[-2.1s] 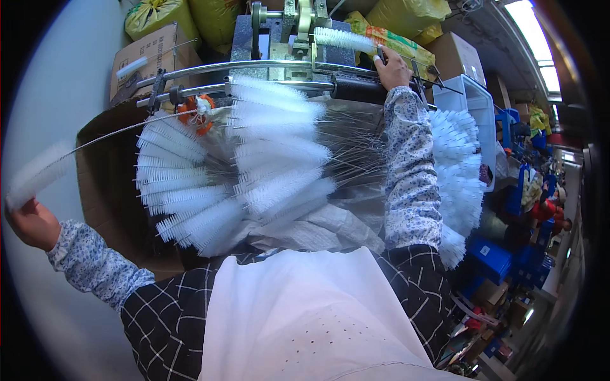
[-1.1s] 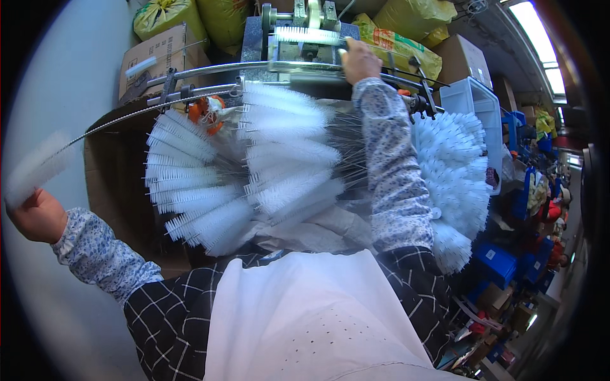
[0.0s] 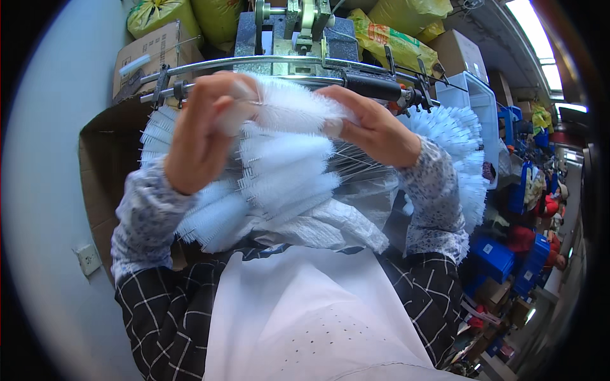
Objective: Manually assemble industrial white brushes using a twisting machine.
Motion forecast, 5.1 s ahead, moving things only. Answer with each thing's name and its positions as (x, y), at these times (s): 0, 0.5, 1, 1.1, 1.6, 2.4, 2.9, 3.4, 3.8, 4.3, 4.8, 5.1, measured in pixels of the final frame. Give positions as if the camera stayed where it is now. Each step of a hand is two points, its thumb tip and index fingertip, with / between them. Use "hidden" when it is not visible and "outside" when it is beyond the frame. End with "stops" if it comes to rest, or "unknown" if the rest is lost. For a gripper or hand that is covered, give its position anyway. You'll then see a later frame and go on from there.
white bottle brush: (291, 108) (350, 43) (352, 38) (349, 37) (340, 34) (294, 29) (356, 37) hidden hidden hidden hidden hidden
white bottle brush: hidden (171, 149) (143, 134) (109, 144) (40, 174) (32, 157) (126, 59) (356, 64) (356, 42) (349, 39) (349, 37) (354, 38)
sliding carriage with black grip: (372, 88) (372, 88) (372, 88) (372, 88) (356, 83) (308, 80) (370, 86) stops
left hand: (231, 111)/(231, 84) (140, 127)/(139, 127) (98, 133)/(98, 127) (69, 143)/(68, 132) (17, 192)/(16, 193) unknown
right hand: (335, 116)/(324, 91) (366, 53)/(363, 41) (365, 43)/(359, 30) (376, 51)/(381, 36) (372, 52)/(378, 40) (334, 44)/(338, 35) (400, 47)/(403, 43) (386, 89)/(359, 71) (369, 54)/(369, 42) (364, 51)/(362, 38) (369, 48)/(369, 30) (384, 56)/(391, 45)

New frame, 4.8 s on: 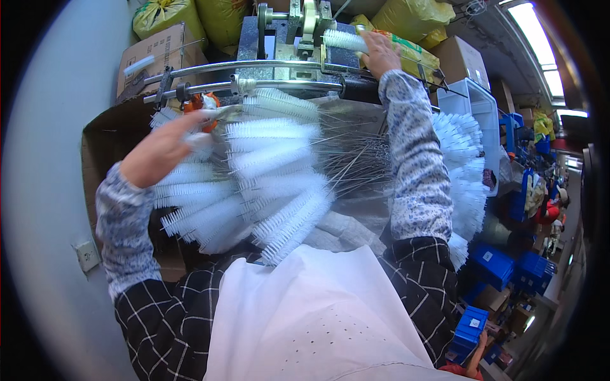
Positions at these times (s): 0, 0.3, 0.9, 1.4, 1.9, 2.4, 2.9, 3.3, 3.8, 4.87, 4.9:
white bottle brush: (347, 41) (352, 42) (284, 33) (323, 36) (363, 43) hidden hidden hidden hidden hidden hidden
white bottle brush: hidden (174, 158) (150, 147) (63, 167) (158, 93) (276, 95) (342, 45) (345, 40) stops
white bottle brush: hidden hidden hidden hidden hidden hidden (174, 166) (144, 146) (52, 167) (76, 138) (77, 137)
sliding carriage with black grip: (366, 90) (364, 90) (290, 83) (336, 88) (365, 91) stops
left hand: (199, 139)/(201, 113) (143, 163)/(143, 162) (115, 137)/(116, 135) (25, 188)/(22, 175) (85, 107)/(90, 91) (205, 86)/(217, 83) (149, 166)/(145, 167) (105, 144)/(106, 137) (25, 186)/(25, 178) (33, 154)/(38, 143) (35, 152)/(39, 140)
right hand: (367, 52)/(367, 34) (382, 60)/(389, 49) (325, 46)/(326, 40) (360, 54)/(363, 44) (404, 55)/(403, 50) (311, 95)/(306, 74) (356, 55)/(351, 42) (356, 49)/(351, 33) (374, 57)/(381, 46) stops

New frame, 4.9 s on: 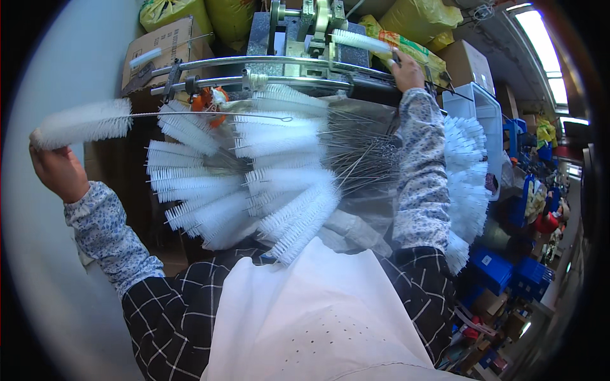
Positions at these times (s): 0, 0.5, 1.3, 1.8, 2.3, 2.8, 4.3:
white bottle brush: (362, 41) (375, 49) hidden hidden hidden hidden hidden
white bottle brush: (84, 123) (223, 61) (360, 47) (362, 46) (361, 47) (358, 45) (294, 29)
white bottle brush: hidden hidden (190, 131) (190, 133) (94, 139) (86, 146) (62, 131)
sliding carriage with black grip: (375, 91) (380, 93) (380, 93) (380, 93) (380, 93) (380, 93) (299, 80)
left hand: (39, 136)/(44, 125) (157, 49)/(171, 42) (160, 119)/(160, 119) (164, 119)/(160, 125) (50, 145)/(52, 133) (38, 159)/(42, 146) (19, 157)/(23, 143)
right hand: (390, 61)/(395, 51) (423, 74)/(417, 67) (380, 62)/(379, 49) (379, 61)/(378, 48) (377, 61)/(377, 50) (377, 59)/(372, 44) (331, 46)/(336, 37)

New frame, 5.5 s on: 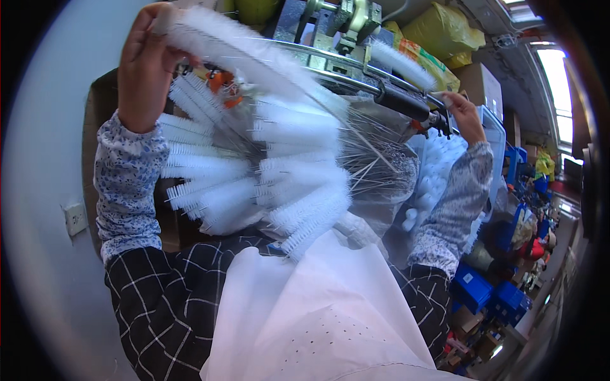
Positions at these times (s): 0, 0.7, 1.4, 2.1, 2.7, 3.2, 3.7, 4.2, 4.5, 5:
white bottle brush: (238, 52) (389, 55) (389, 55) (391, 50) (348, 30) (345, 30) (392, 49) hidden hidden hidden
white bottle brush: hidden (184, 132) (159, 113) (31, 146) (49, 123) (85, 88) (145, 55) (340, 71) (390, 56) (384, 54)
sliding carriage with black grip: (402, 102) (402, 102) (402, 102) (397, 101) (350, 81) (349, 80) (398, 100) stops
left hand: (161, 26)/(175, 12) (155, 117)/(152, 118) (128, 96)/(126, 96) unknown
right hand: (445, 100)/(439, 91) (403, 68)/(401, 55) (401, 69)/(400, 56) (415, 75)/(423, 62) (379, 54)/(384, 49) (380, 56)/(383, 49) (430, 65)/(435, 63) (391, 107)/(375, 91) (399, 78)/(400, 60) (396, 70)/(397, 57)

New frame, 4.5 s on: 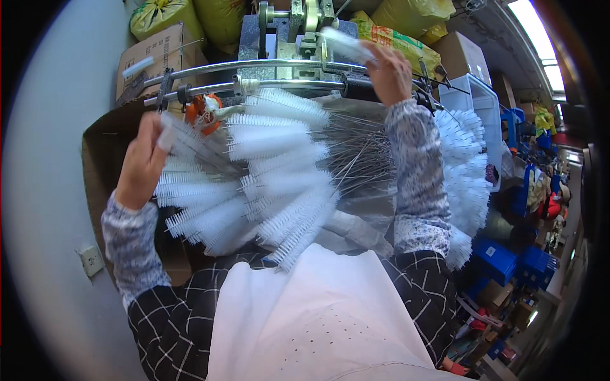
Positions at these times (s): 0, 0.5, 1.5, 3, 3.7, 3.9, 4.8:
white bottle brush: (347, 45) (345, 44) (333, 35) (373, 42) hidden hidden hidden
white bottle brush: hidden (196, 199) (71, 189) (182, 94) (347, 44) (343, 41) (350, 38)
white bottle brush: hidden hidden (170, 210) (170, 210) (170, 210) (172, 215) (138, 205)
sliding carriage with black grip: (369, 89) (369, 89) (351, 87) (367, 88) stops
left hand: (168, 140)/(166, 135) (164, 201)/(159, 200) (24, 207)/(27, 194) (92, 109)/(107, 84) (128, 209)/(127, 206) (135, 216)/(138, 219) (94, 225)/(97, 215)
right hand: (362, 65)/(358, 46) (361, 57)/(358, 44) (369, 52)/(375, 41) (415, 70)/(407, 63) (363, 54)/(358, 40) (359, 52)/(354, 40) (380, 57)/(387, 43)

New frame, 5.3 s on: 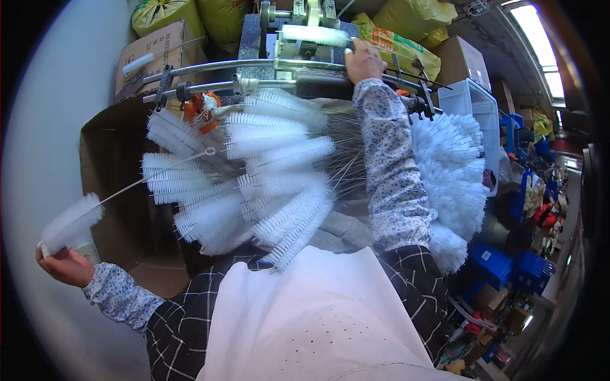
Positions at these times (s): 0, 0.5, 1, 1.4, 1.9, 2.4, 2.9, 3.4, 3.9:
white bottle brush: (316, 35) (286, 34) (358, 42) (329, 81) hidden hidden hidden hidden hidden
white bottle brush: (72, 222) (64, 200) (122, 155) (254, 120) (350, 48) (343, 45) (350, 42) (322, 38) (290, 33)
white bottle brush: hidden hidden hidden hidden (211, 221) (207, 220) (204, 211) (153, 200) (74, 214)
sliding carriage with black grip: (324, 88) (293, 86) (367, 96) (367, 96) (367, 96) (367, 96) (364, 91) (326, 89) (297, 86)
left hand: (44, 252)/(41, 240) (41, 239)/(37, 223) (63, 180)/(65, 155) (179, 118)/(174, 91) (181, 221)/(182, 212) (180, 237)/(173, 231) (173, 233)/(171, 232) (108, 224)/(109, 218) (36, 247)/(33, 230)
right hand: (349, 52)/(354, 44) (325, 52)/(330, 39) (396, 52)/(399, 48) (395, 90)/(384, 67) (367, 60)/(365, 47) (361, 55)/(357, 42) (381, 62)/(389, 48) (347, 52)/(353, 43) (330, 51)/(333, 42)

